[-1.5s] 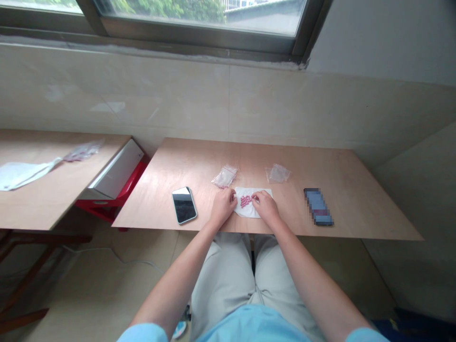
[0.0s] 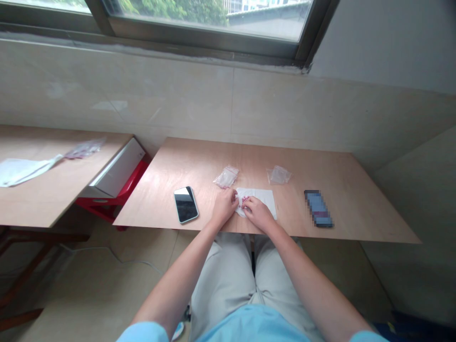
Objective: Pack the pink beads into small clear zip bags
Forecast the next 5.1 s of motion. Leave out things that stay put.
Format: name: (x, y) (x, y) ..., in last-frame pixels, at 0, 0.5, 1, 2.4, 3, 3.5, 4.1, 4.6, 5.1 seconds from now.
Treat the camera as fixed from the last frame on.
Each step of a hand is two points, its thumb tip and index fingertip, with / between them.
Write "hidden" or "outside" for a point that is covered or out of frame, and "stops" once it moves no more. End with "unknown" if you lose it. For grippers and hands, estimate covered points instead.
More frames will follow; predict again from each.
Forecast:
right hand: (245, 209)/(242, 209) (241, 195)/(237, 195) (258, 195)/(255, 193) (257, 198)/(255, 197) (241, 195)/(240, 197) (256, 197)/(251, 195) (241, 195)/(239, 196) (256, 198)/(250, 197) (257, 197)/(254, 197)

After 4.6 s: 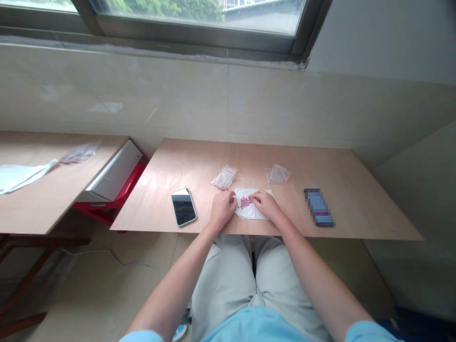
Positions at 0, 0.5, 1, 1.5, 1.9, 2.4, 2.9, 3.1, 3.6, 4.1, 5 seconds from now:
small clear zip bag: (234, 200) (233, 201) (233, 201) (233, 200) (231, 201) (232, 200) (253, 217) (259, 235) stops
left hand: (234, 200)/(236, 198) (234, 200)/(236, 198) (233, 200)/(235, 199) (233, 200)/(235, 198) (234, 200)/(236, 200) (234, 197)/(236, 194) (264, 213)/(266, 210) (268, 226)/(263, 226) (266, 231)/(259, 233) (265, 231)/(263, 231) (261, 234)/(263, 235)
right hand: (254, 199)/(248, 198) (255, 198)/(252, 198) (254, 198)/(251, 198) (255, 199)/(253, 199) (236, 199)/(233, 198) (267, 214)/(264, 216) (270, 226)/(265, 226) (272, 227)/(267, 227) (269, 230)/(268, 234) (270, 231)/(268, 234) (270, 235)/(267, 234)

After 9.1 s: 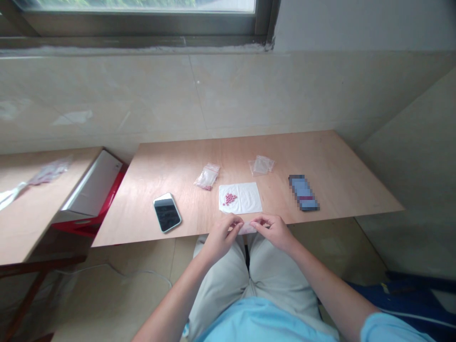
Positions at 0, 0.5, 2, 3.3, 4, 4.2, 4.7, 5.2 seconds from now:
small clear zip bag: (247, 227) (246, 223) (207, 175) stops
small clear zip bag: hidden hidden (260, 163) (235, 221) (238, 229) (242, 227) (236, 231) hidden
left hand: (242, 225)/(244, 227) (239, 221)/(241, 223) (214, 190)/(215, 179) (242, 231)/(237, 209) (238, 242)/(243, 224) (238, 238)/(245, 219) (237, 234)/(241, 230) (244, 247)/(256, 238)
right hand: (253, 224)/(251, 225) (255, 222)/(251, 222) (263, 164)/(264, 160) (238, 223)/(239, 224) (238, 244)/(235, 231) (243, 237)/(235, 227) (243, 243)/(234, 237) (246, 257)/(240, 256)

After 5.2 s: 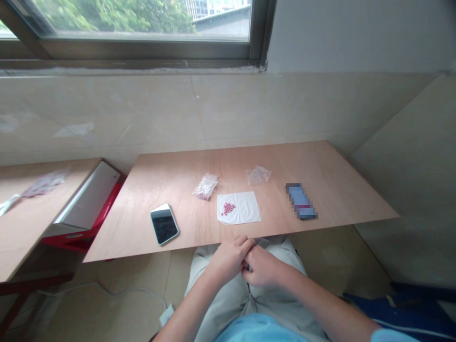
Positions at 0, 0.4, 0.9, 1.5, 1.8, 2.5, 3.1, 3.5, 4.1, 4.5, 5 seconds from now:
left hand: (243, 258)/(256, 249) (241, 261)/(251, 254) (231, 245)/(236, 240) (216, 215)/(216, 212) (216, 208)/(216, 202) stops
right hand: (245, 269)/(240, 268) (246, 271)/(242, 267) (244, 262)/(227, 247) (249, 223)/(241, 221) (239, 209)/(235, 204) (218, 202)/(217, 203) (238, 208)/(233, 204) (235, 204)/(235, 204) (233, 202)/(230, 201) (237, 210)/(232, 207) (234, 205)/(233, 206)

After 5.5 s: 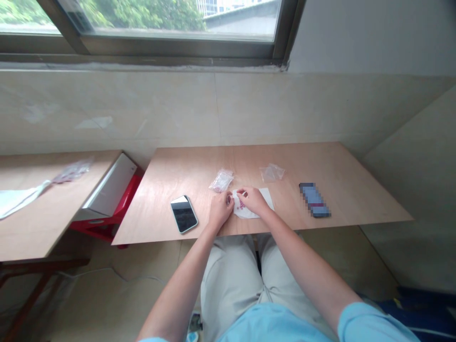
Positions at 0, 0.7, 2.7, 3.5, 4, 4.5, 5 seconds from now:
right hand: (239, 195)/(236, 194) (252, 204)/(248, 202) (243, 195)/(239, 195) (249, 206)/(246, 206) stops

